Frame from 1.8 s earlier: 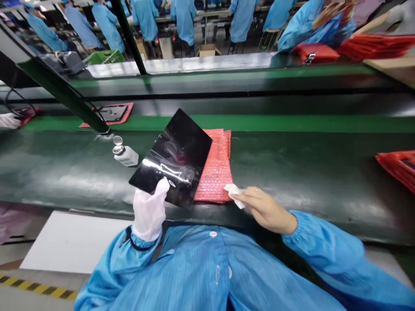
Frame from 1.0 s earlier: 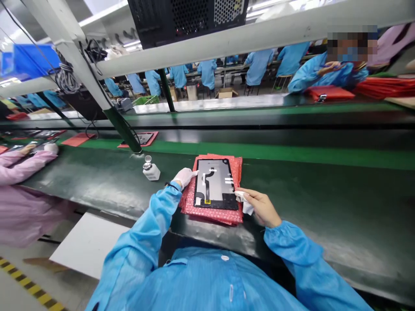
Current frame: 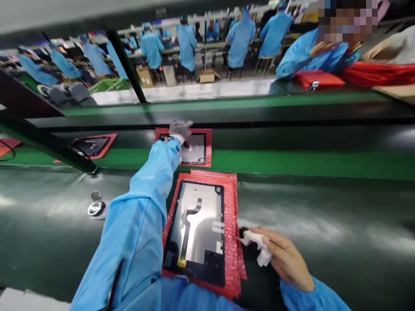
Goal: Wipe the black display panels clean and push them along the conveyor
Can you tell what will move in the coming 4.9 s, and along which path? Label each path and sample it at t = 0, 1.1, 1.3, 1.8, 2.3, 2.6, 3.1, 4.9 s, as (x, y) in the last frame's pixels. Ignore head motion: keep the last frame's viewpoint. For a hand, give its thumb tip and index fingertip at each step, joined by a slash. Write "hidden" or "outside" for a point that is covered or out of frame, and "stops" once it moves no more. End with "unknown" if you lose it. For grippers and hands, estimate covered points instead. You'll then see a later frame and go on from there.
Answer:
black display panel: (189, 148) (138, 163) stops
red bubble wrap sheet: (188, 149) (138, 164) stops
white wiping cloth: (258, 246) (214, 216) (207, 230) (187, 229) (188, 219) (189, 220) (207, 226) (203, 226)
left hand: (194, 133)/(193, 127) (182, 281)/(189, 269) (183, 281)/(189, 268) (185, 283)/(189, 267) (183, 282)/(189, 267) (183, 289)/(184, 264) (183, 218)/(183, 218) (178, 210)/(182, 210)
right hand: (263, 242)/(249, 234) (211, 218)/(212, 224) (208, 224)/(207, 229) (186, 226)/(186, 232) (189, 212)/(189, 219) (190, 215)/(190, 225) (201, 218)/(199, 220) (202, 220)/(196, 221)

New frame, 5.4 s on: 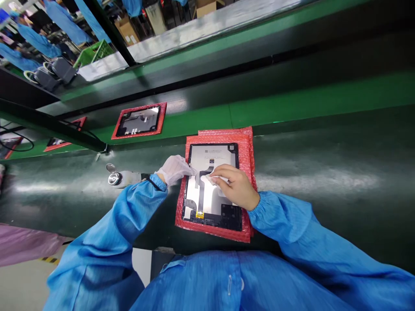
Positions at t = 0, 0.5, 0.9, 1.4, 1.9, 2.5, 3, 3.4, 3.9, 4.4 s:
white wiping cloth: (217, 183) (216, 183) (216, 183) (216, 183) (215, 182) (217, 182) (201, 185) (199, 160) (202, 188) (226, 164)
left hand: (192, 173)/(192, 175) (192, 172)/(193, 174) (192, 171)/(190, 174) (193, 172)/(189, 176) (192, 172)/(190, 175) (184, 174)/(183, 174) (207, 226)/(202, 205) (205, 224)/(201, 207) (206, 223)/(198, 205) (202, 220)/(197, 206)
right hand: (214, 177)/(209, 180) (214, 177)/(209, 180) (213, 177)/(209, 180) (213, 177)/(209, 179) (213, 177)/(209, 180) (215, 178)/(210, 180) (198, 176)/(199, 185) (200, 163)/(200, 170) (204, 190)/(203, 199) (227, 165)/(224, 173)

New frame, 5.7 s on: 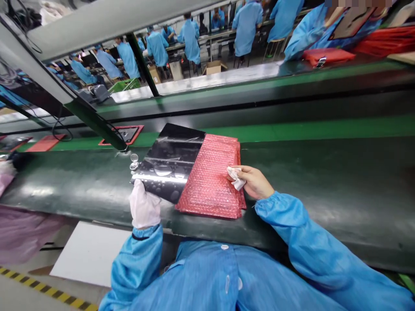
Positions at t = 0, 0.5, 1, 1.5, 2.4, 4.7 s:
black display panel: (167, 162) (187, 170) (205, 177) (204, 179) (205, 178) (200, 128)
red bubble wrap sheet: (211, 176) (211, 176) (211, 176) (211, 176) (211, 176) (202, 129)
white wiping cloth: (235, 177) (209, 205) (208, 213) (200, 174) (187, 199) (239, 178)
right hand: (232, 173)/(230, 171) (214, 201)/(207, 207) (213, 214)/(205, 217) (203, 169)/(200, 174) (189, 200)/(185, 204) (242, 181)/(231, 174)

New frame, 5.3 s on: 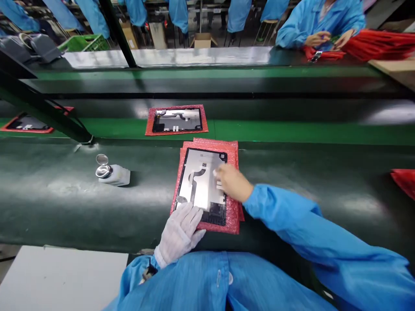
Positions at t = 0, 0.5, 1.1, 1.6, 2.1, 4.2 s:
white wiping cloth: (216, 175) (199, 163) (191, 166) (191, 199) (214, 177) (231, 162)
left hand: (202, 232)/(202, 215) (205, 231)/(203, 215) (203, 230)/(201, 214) (201, 228)/(201, 215) (201, 227)/(200, 213) (188, 210)/(191, 203)
right hand: (212, 193)/(208, 197) (201, 162)/(197, 167) (193, 166)/(192, 172) (193, 194)/(190, 199) (214, 183)/(208, 188) (229, 163)/(224, 169)

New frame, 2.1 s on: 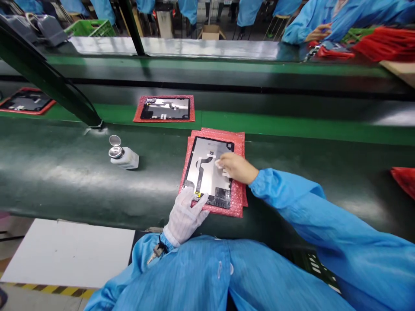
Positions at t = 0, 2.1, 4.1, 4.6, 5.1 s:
white wiping cloth: (220, 165) (236, 152) (202, 207) (230, 151) (210, 148)
left hand: (206, 210)/(206, 196) (195, 192)/(197, 187) unknown
right hand: (219, 170)/(213, 175) (234, 153)/(229, 158) (210, 210)/(200, 212) (230, 152)/(224, 156) (210, 149)/(207, 155)

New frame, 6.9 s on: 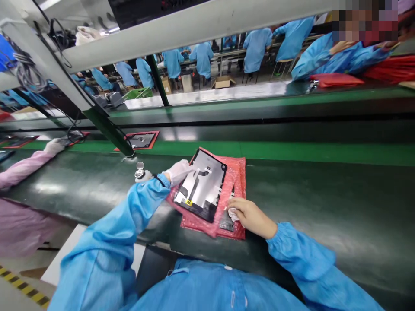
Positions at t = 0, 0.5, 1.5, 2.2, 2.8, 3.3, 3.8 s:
black display panel: (201, 184) (201, 138) (166, 149) stops
red bubble wrap sheet: (201, 191) (202, 140) (165, 151) stops
white wiping cloth: (233, 213) (236, 209) (144, 175) (168, 164) (208, 190) (206, 176) (205, 182)
left hand: (193, 171)/(190, 173) (201, 128)/(201, 126) (185, 226)/(185, 225) (186, 230)/(187, 223) (199, 223)/(204, 216) unknown
right hand: (235, 209)/(226, 213) (237, 203)/(230, 206) (143, 175)/(144, 180) (161, 160)/(162, 162) (206, 184)/(203, 189) (206, 176)/(207, 181) (205, 180)/(206, 185)

